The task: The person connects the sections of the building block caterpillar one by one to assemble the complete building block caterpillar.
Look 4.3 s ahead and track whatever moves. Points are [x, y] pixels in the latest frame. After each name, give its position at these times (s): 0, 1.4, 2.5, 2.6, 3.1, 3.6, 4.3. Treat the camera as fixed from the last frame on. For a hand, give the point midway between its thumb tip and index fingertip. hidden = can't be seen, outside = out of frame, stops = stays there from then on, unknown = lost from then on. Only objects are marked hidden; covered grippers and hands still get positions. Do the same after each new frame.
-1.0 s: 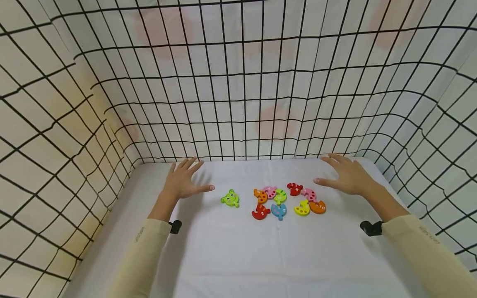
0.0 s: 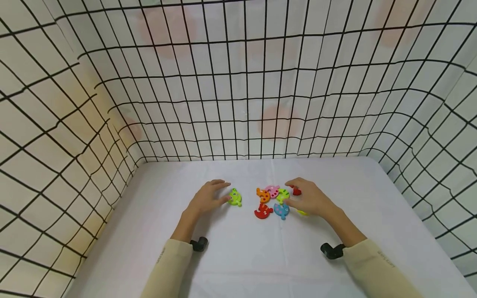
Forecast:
red caterpillar body block: [263, 213] [260, 209] [245, 205] [245, 206] [244, 206] stops
right hand: [288, 193] [261, 210] [245, 205] [245, 206] [245, 207] [260, 199] [265, 201]

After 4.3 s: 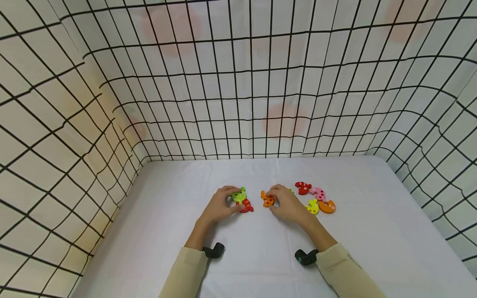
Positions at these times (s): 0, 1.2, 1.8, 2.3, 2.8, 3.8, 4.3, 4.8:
orange spotted caterpillar block: [268, 199] [266, 204] [256, 207] [253, 208] stops
right hand: [270, 201] [265, 205] [255, 208] [253, 209] [253, 210] [280, 193] stops

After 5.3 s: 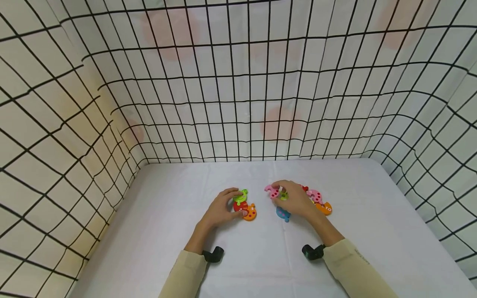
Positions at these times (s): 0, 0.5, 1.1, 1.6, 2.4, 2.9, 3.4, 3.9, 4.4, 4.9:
pink spotted caterpillar block: [272, 191] [260, 198] [257, 204] stops
green striped caterpillar block: [284, 196] [284, 196] [284, 196] [284, 196] [286, 197] [284, 196] [283, 197] [283, 196] [280, 194] [268, 195]
right hand: [275, 192] [261, 199] [258, 205] [258, 206] [285, 197] [287, 196] [284, 198] [285, 198] [282, 196] [269, 196]

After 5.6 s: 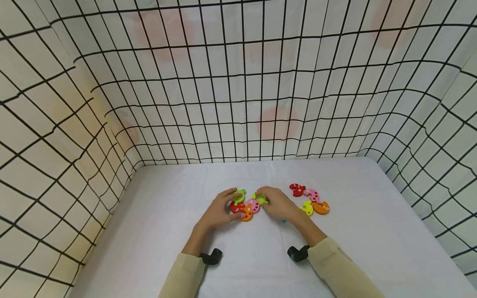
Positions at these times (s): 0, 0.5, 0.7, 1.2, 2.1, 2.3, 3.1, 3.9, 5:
blue caterpillar body block: [281, 215] [281, 215] [281, 215] [283, 212] [289, 209] [289, 208] [277, 198] [270, 200] [269, 200]
right hand: [261, 200] [262, 200] [268, 200] [283, 207] [288, 208] [287, 208] [274, 198] [269, 199] [299, 198]

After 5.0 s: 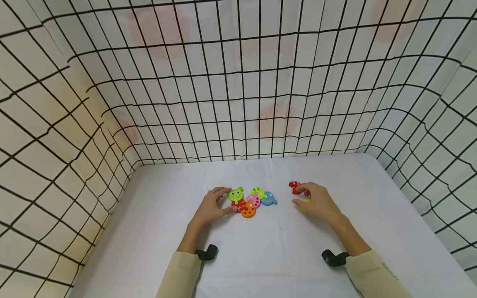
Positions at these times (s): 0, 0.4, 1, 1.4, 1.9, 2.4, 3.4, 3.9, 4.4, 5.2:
yellow spotted caterpillar block: [308, 201] [308, 205] [307, 205] [299, 204] [286, 201] [278, 201] stops
right hand: [298, 196] [307, 204] [303, 205] [297, 203] [284, 201] [277, 200] [288, 193] [297, 190] stops

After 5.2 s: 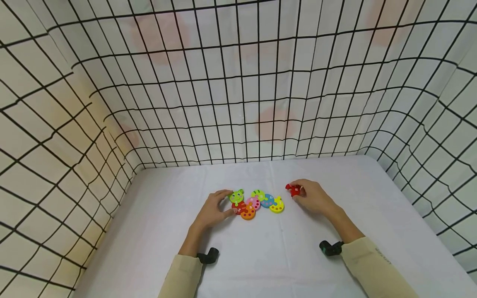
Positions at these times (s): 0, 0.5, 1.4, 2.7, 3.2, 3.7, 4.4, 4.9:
red striped caterpillar block: [294, 190] [287, 193] [281, 196] stops
pink spotted caterpillar block: [314, 192] [314, 192] [314, 192] [313, 193] [313, 194] [309, 192] [301, 190] [291, 188]
right hand: [295, 192] [289, 193] [284, 197] [313, 192] [314, 194] [312, 192] [302, 190] [293, 189]

